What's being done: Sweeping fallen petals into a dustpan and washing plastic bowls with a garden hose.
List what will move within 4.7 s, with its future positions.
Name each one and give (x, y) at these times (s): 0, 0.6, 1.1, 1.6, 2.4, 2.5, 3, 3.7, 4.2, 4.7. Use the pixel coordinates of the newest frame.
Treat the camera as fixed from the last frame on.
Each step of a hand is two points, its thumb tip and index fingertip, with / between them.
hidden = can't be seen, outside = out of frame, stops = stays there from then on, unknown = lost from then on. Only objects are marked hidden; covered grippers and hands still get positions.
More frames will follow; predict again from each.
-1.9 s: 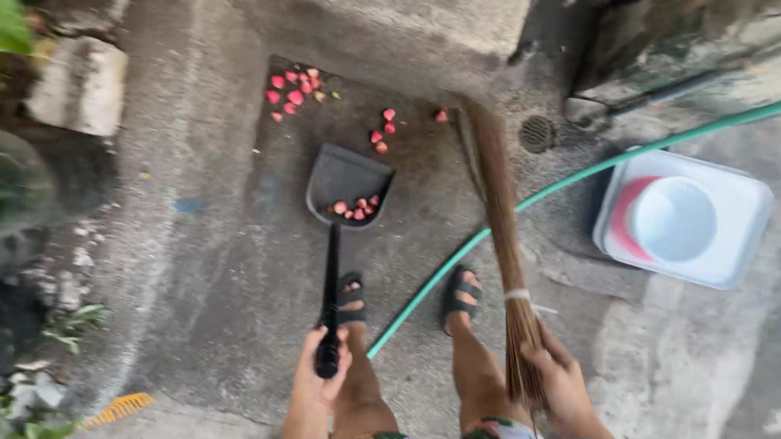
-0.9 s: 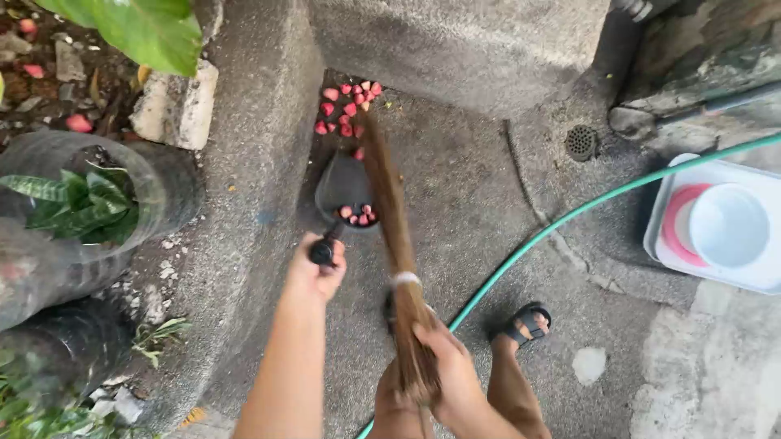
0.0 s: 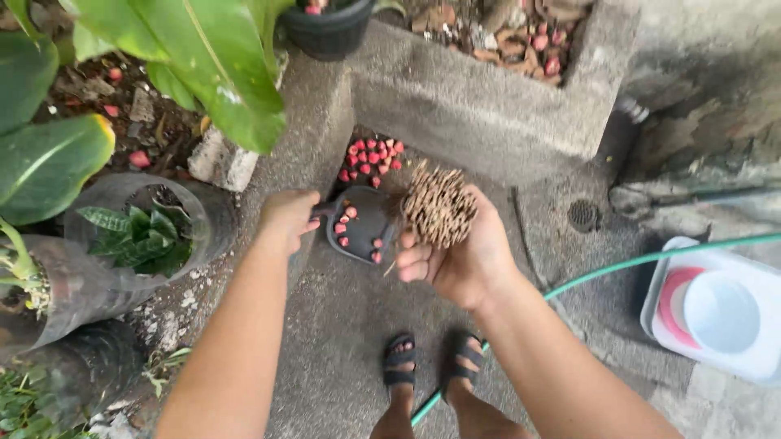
black long-handled dustpan: (360, 226) (364, 203) (345, 207) (321, 232) (305, 228) (307, 230) (322, 212) outside outside outside
thin stick broom with white tie: (433, 210) (355, 113) (283, 154) (325, 200) (326, 194) (332, 193) (478, 113) (318, 388) outside outside
left hand: (322, 194)/(319, 192) (317, 187)/(313, 188) (299, 203)/(288, 203) (317, 228)/(269, 207) (341, 224)/(328, 195) (341, 232)/(334, 205) (338, 137)/(322, 114) outside/(243, 430) outside outside
right hand: (453, 185)/(415, 203) (378, 97)/(357, 133) (274, 142)/(277, 153) (346, 214)/(348, 193) (329, 183)/(333, 188) (337, 201)/(343, 183) (460, 167)/(472, 155) (333, 425)/(325, 392) outside outside

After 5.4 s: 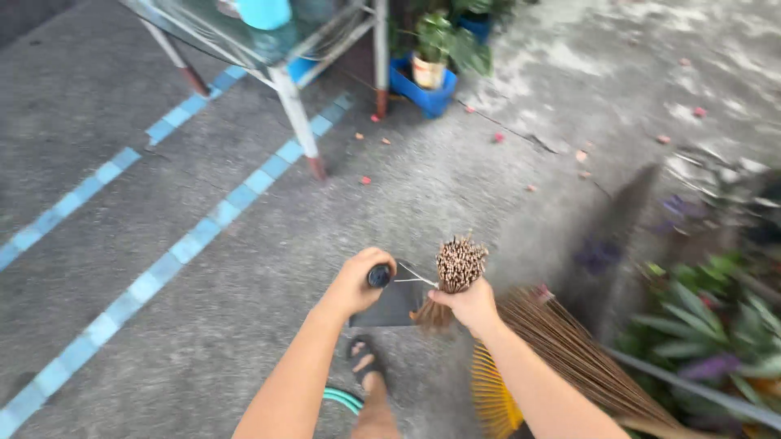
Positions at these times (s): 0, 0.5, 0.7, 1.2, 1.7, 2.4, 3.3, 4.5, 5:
black long-handled dustpan: (388, 301) (249, 199) (222, 166) (248, 141) (273, 129) (272, 119) hidden hidden hidden
thin stick broom with white tie: (451, 280) (293, 154) (262, 134) (281, 131) (295, 105) (279, 91) hidden hidden hidden
thick stick broom with dark band: (580, 360) (580, 360) (580, 360) (580, 360) (580, 360) (580, 360) (580, 360) (552, 375) (586, 379)
yellow rake with bamboo handle: (494, 396) (494, 396) (494, 396) (494, 396) (494, 396) (494, 396) (494, 396) outside outside
scrub brush with long grey and yellow pole: (689, 388) (689, 388) (689, 388) (689, 388) (689, 388) (689, 388) (689, 388) (689, 388) outside
left hand: (384, 282)/(396, 265) (229, 159)/(229, 137) (207, 140)/(207, 122) (257, 129)/(262, 118) (282, 111)/(284, 102) (261, 102)/(256, 83) (526, 296)/(539, 297) outside (688, 425)/(704, 418)
right hand: (430, 291)/(451, 273) (277, 166)/(300, 153) (250, 148)/(275, 134) (269, 138)/(279, 139) (286, 107)/(294, 115) (267, 98)/(282, 104) (561, 342)/(584, 372) outside outside

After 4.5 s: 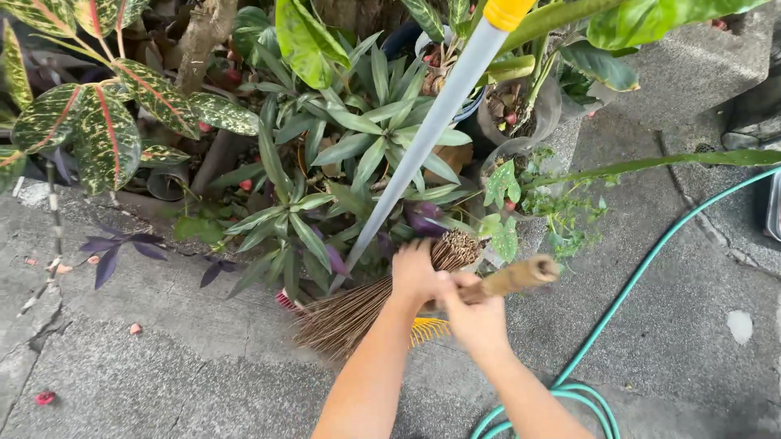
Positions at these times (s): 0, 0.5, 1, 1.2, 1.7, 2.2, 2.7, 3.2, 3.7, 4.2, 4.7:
thick stick broom with dark band: (384, 293) (381, 267) (350, 297) (315, 345) outside outside outside outside outside outside outside
yellow rake with bamboo handle: (470, 296) (453, 339) outside outside outside outside outside outside outside outside outside
scrub brush with long grey and yellow pole: (415, 159) (411, 184) (269, 326) outside outside outside outside outside outside outside outside
left hand: (454, 275)/(433, 245) (417, 277)/(398, 241) (361, 421)/(320, 387) outside outside outside outside outside outside outside outside
right hand: (440, 277)/(439, 294) (458, 300)/(451, 324) (433, 378)/(440, 413) outside outside outside outside outside outside outside outside

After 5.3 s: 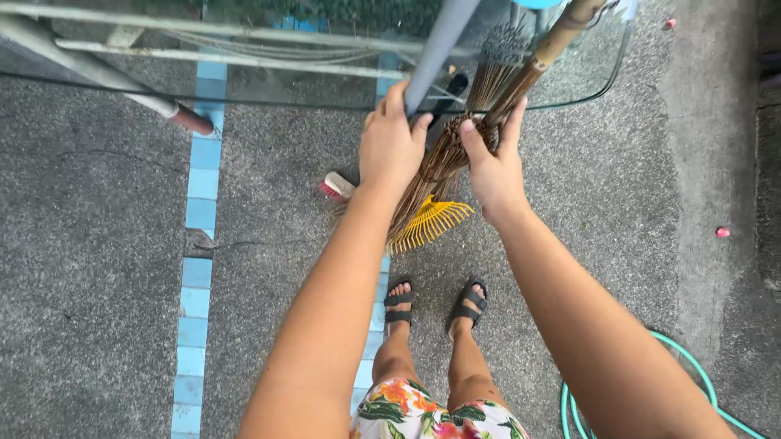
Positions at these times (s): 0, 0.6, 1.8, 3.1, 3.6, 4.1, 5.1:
thick stick broom with dark band: (433, 171) (440, 167) (436, 179) (445, 208) (440, 171) (435, 174) (368, 182)
yellow rake with bamboo handle: (470, 152) (500, 122) (442, 132) stops
scrub brush with long grey and yellow pole: (417, 85) (421, 59) (419, 72) (406, 78) (439, 86) (409, 80) (366, 98)
left hand: (427, 117)/(407, 87) (425, 128)/(377, 77) (414, 121)/(398, 88) (413, 138)/(387, 92) (417, 136)/(408, 100) (399, 150)/(384, 100) (571, 251)/(582, 229)
right hand: (467, 119)/(526, 96) (461, 121)/(537, 101) (466, 172)/(492, 128) (472, 214)/(481, 166) (462, 150)/(470, 109) (429, 167)/(478, 104) (599, 261)/(667, 242)

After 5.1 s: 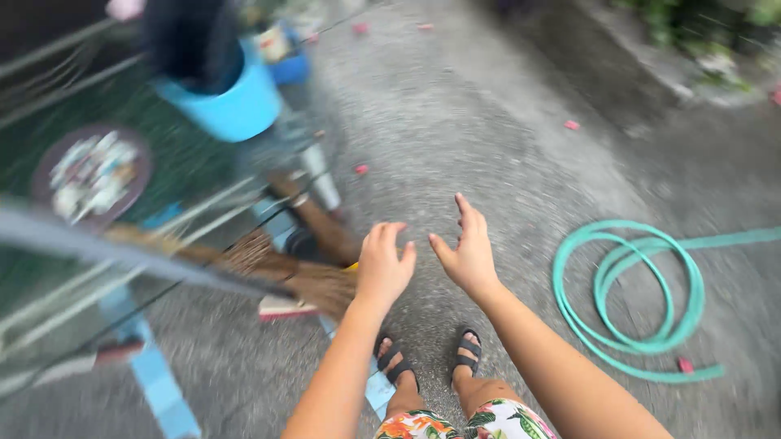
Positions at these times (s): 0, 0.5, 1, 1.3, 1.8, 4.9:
green garden hose: (635, 293) (635, 293) (635, 293) (635, 293) (595, 313) outside
left hand: (411, 246)/(406, 227) (618, 283)/(614, 269) (668, 293)/(667, 282) (631, 282)/(630, 273) (548, 275)/(542, 261) outside
right hand: (434, 239)/(460, 195) (640, 302)/(678, 285) (709, 334)/(724, 334) (669, 326)/(677, 326) (586, 303)/(597, 305) outside

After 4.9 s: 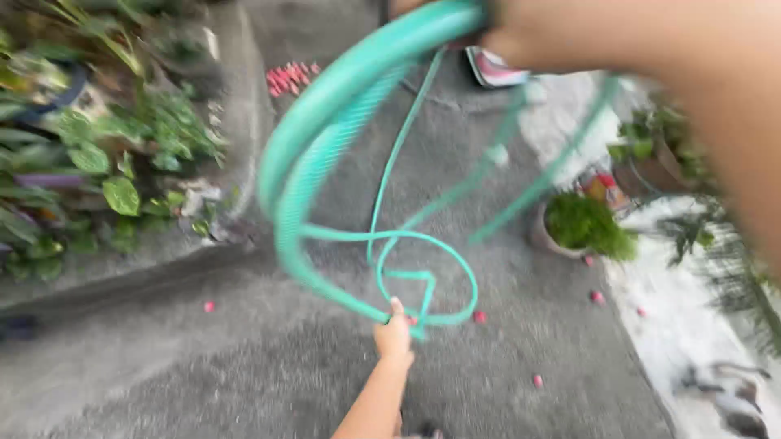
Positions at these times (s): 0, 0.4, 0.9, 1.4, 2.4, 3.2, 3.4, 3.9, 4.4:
green garden hose: (366, 207) (376, 219) (335, 252) (314, 276) (335, 289) (323, 277) (300, 305) (336, 288) (314, 269)
left hand: (395, 299)/(408, 319) (390, 260)/(408, 287) (263, 254)/(252, 234) (261, 347)/(273, 329) (454, 404)/(389, 322) (190, 240)/(199, 217) (452, 326)/(443, 314) outside/(65, 294) outside
right hand: (544, 64)/(465, 42) (413, 142)/(394, 95) (426, 261)/(436, 202) (340, 366)/(312, 358) (280, 271)/(286, 294) (357, 276)/(398, 279) (222, 348)/(216, 290) (374, 336)/(386, 355) (333, 249)/(352, 270)

